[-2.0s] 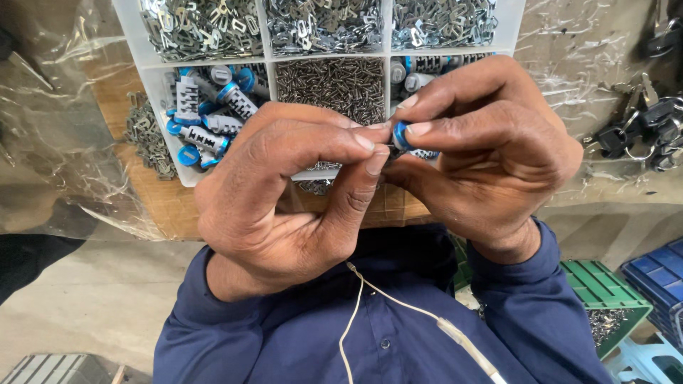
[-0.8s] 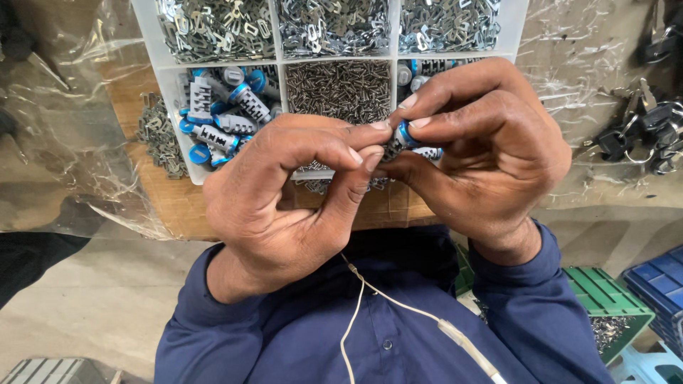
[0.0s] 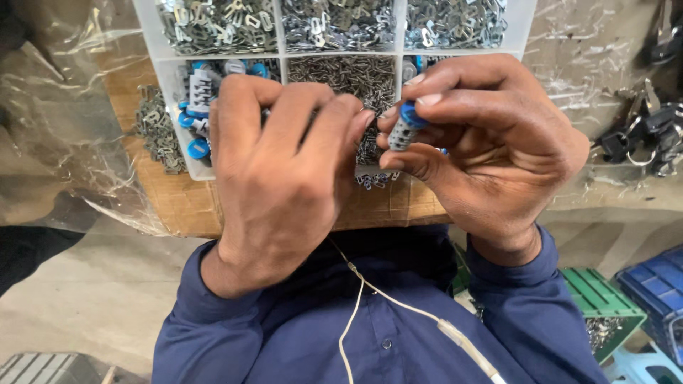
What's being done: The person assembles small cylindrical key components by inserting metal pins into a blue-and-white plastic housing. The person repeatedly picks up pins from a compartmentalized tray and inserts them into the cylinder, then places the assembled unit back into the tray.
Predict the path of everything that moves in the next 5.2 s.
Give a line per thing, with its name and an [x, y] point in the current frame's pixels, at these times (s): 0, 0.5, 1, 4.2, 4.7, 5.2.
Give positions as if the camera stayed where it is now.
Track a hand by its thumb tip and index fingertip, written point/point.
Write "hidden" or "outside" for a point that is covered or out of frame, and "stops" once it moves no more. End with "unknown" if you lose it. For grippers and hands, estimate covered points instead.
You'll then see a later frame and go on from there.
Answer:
grey lock cylinder with blue cap: [404, 128] [408, 131] [407, 136] [386, 35] [513, 220] [474, 230]
left hand: [361, 120]/[351, 98] [394, 142]/[381, 125] [400, 144]/[383, 128] [337, 91]/[349, 57] [594, 89]/[626, 68] [589, 159]/outside
right hand: [384, 150]/[420, 102] [388, 144]/[423, 115] [382, 153]/[417, 127] [382, 44]/outside [491, 237]/[530, 208] [461, 249]/[496, 220]

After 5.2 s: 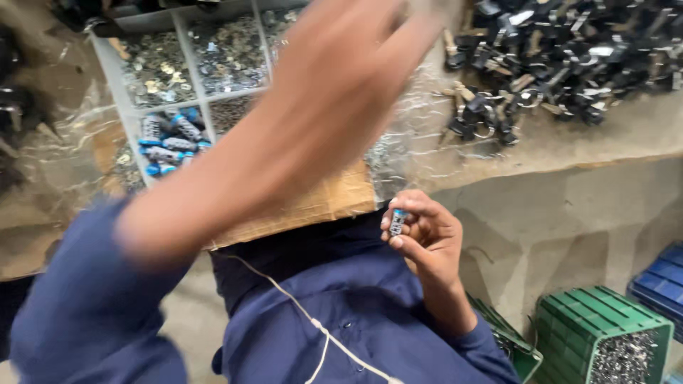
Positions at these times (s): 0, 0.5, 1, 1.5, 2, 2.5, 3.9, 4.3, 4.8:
grey lock cylinder with blue cap: [397, 222] [484, 210] [431, 167] [451, 193] [393, 240] [387, 251] [298, 252] [292, 253] [307, 249]
left hand: [350, 109]/[383, 64] [407, 215]/[412, 196] [366, 202]/[370, 185] [308, 234]/[313, 223] [357, 206]/[356, 177] [362, 202]/[355, 164] [215, 236]/[190, 217] [228, 243]/[208, 223] [281, 249]/[272, 244]
right hand: [393, 242]/[409, 209] [461, 222]/[489, 195] [422, 178]/[440, 154] [437, 210]/[465, 186] [383, 259]/[399, 228] [381, 267]/[396, 239] [301, 270]/[297, 240] [294, 269]/[291, 239] [308, 267]/[307, 234]

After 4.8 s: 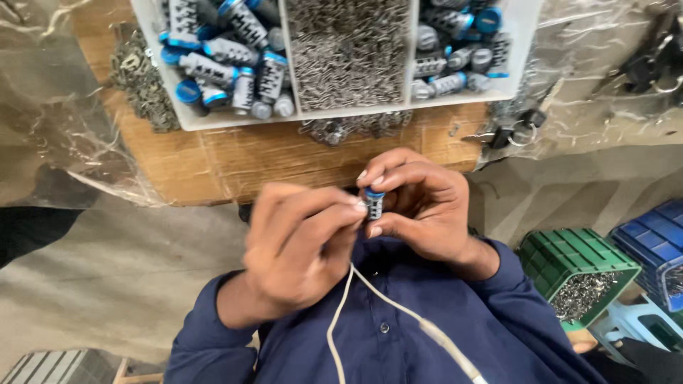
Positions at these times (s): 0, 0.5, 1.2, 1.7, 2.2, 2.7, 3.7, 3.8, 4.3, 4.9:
grey lock cylinder with blue cap: [375, 204] [383, 234] [430, 206] [391, 214] [370, 218] [415, 221] [415, 205] [413, 207] [387, 221] [396, 225]
left hand: [350, 206]/[347, 205] [374, 236]/[381, 215] [406, 205]/[419, 196] [382, 221]/[395, 211] [352, 241]/[368, 225] [359, 187]/[363, 167] [320, 164]/[333, 151] [322, 183]/[333, 175] [373, 248]/[386, 234] [353, 191]/[351, 158]
right hand: [372, 225]/[378, 186] [386, 250]/[382, 218] [425, 228]/[438, 189] [392, 233]/[398, 199] [371, 243]/[372, 212] [408, 240]/[418, 203] [410, 227]/[423, 188] [407, 228]/[420, 190] [388, 240]/[391, 213] [395, 246]/[402, 212]

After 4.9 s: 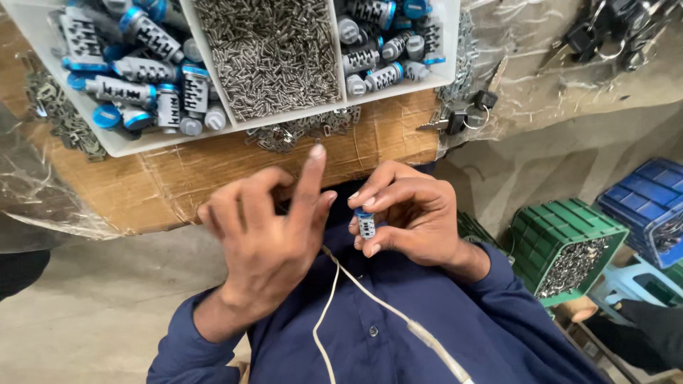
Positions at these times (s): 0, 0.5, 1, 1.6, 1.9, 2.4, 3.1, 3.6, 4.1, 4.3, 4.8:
grey lock cylinder with blue cap: [366, 223] [337, 219] [332, 224] [330, 212] [332, 202] [352, 198] [355, 232] [354, 207] [337, 222] [338, 213] [377, 214]
left hand: [317, 194]/[309, 161] [191, 179]/[131, 146] [226, 195]/[175, 158] [201, 198]/[191, 190] [281, 225]/[275, 230] [295, 216]/[297, 211] [335, 229]/[331, 215] [314, 234]/[307, 224] [331, 235]/[327, 229] [320, 239]/[329, 229] [322, 188]/[317, 159]
right hand: [368, 244]/[369, 209] [341, 237]/[337, 206] [338, 240]/[335, 213] [334, 229]/[332, 199] [335, 221]/[334, 185] [352, 218]/[353, 181] [362, 253]/[354, 220] [356, 229]/[357, 189] [344, 240]/[339, 204] [342, 232]/[335, 200] [376, 232]/[380, 196]

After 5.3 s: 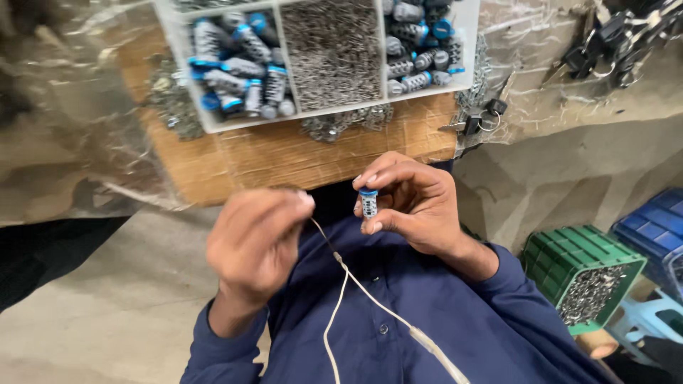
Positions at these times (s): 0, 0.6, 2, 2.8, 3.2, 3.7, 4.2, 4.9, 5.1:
grey lock cylinder with blue cap: [368, 203] [349, 190] [346, 177] hidden hidden hidden hidden hidden hidden
black-headed keys on a ring: [483, 117] [483, 117] [314, 199] hidden hidden hidden hidden hidden hidden
grey lock cylinder with blue cap: hidden hidden hidden hidden [439, 12] [376, 73] [381, 66] [380, 51] [374, 64]
left hand: [301, 203]/[295, 201] [328, 223]/[327, 213] [330, 195]/[319, 186] [334, 65]/[323, 51] [337, 57]/[330, 45] [359, 61]/[346, 33] [352, 60]/[352, 42] [345, 60]/[338, 42] [356, 64]/[357, 37]
right hand: [370, 222]/[372, 185] [350, 210]/[352, 175] [362, 167]/[355, 159] [408, 50]/[405, 9] [431, 35]/outside [370, 101]/[389, 50] [380, 91]/[397, 43] [379, 76]/[393, 31] [376, 84]/[390, 39]

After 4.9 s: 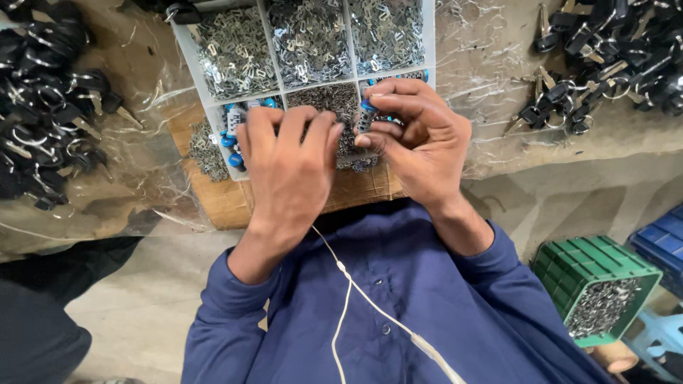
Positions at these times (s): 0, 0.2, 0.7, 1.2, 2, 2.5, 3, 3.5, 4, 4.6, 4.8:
grey lock cylinder with blue cap: [365, 115] [361, 124] [358, 134] [354, 139] [354, 142] [348, 145] [363, 124] [355, 136] [359, 136] [356, 151] [368, 114]
left hand: [336, 126]/[329, 116] [343, 134]/[340, 119] [339, 137]/[329, 126] [341, 143]/[329, 136] [339, 152]/[322, 146] [341, 151]/[322, 142] [335, 131]/[326, 120] [340, 143]/[314, 142] [325, 138]/[304, 136] [350, 160]/[322, 144] [333, 137]/[326, 123]
right hand: [366, 132]/[374, 103] [364, 138]/[372, 107] [356, 148]/[368, 125] [351, 153]/[365, 134] [351, 152]/[364, 133] [355, 154]/[362, 137] [366, 140]/[373, 111] [350, 153]/[362, 129] [354, 150]/[369, 128] [351, 165]/[368, 145] [365, 135]/[379, 99]

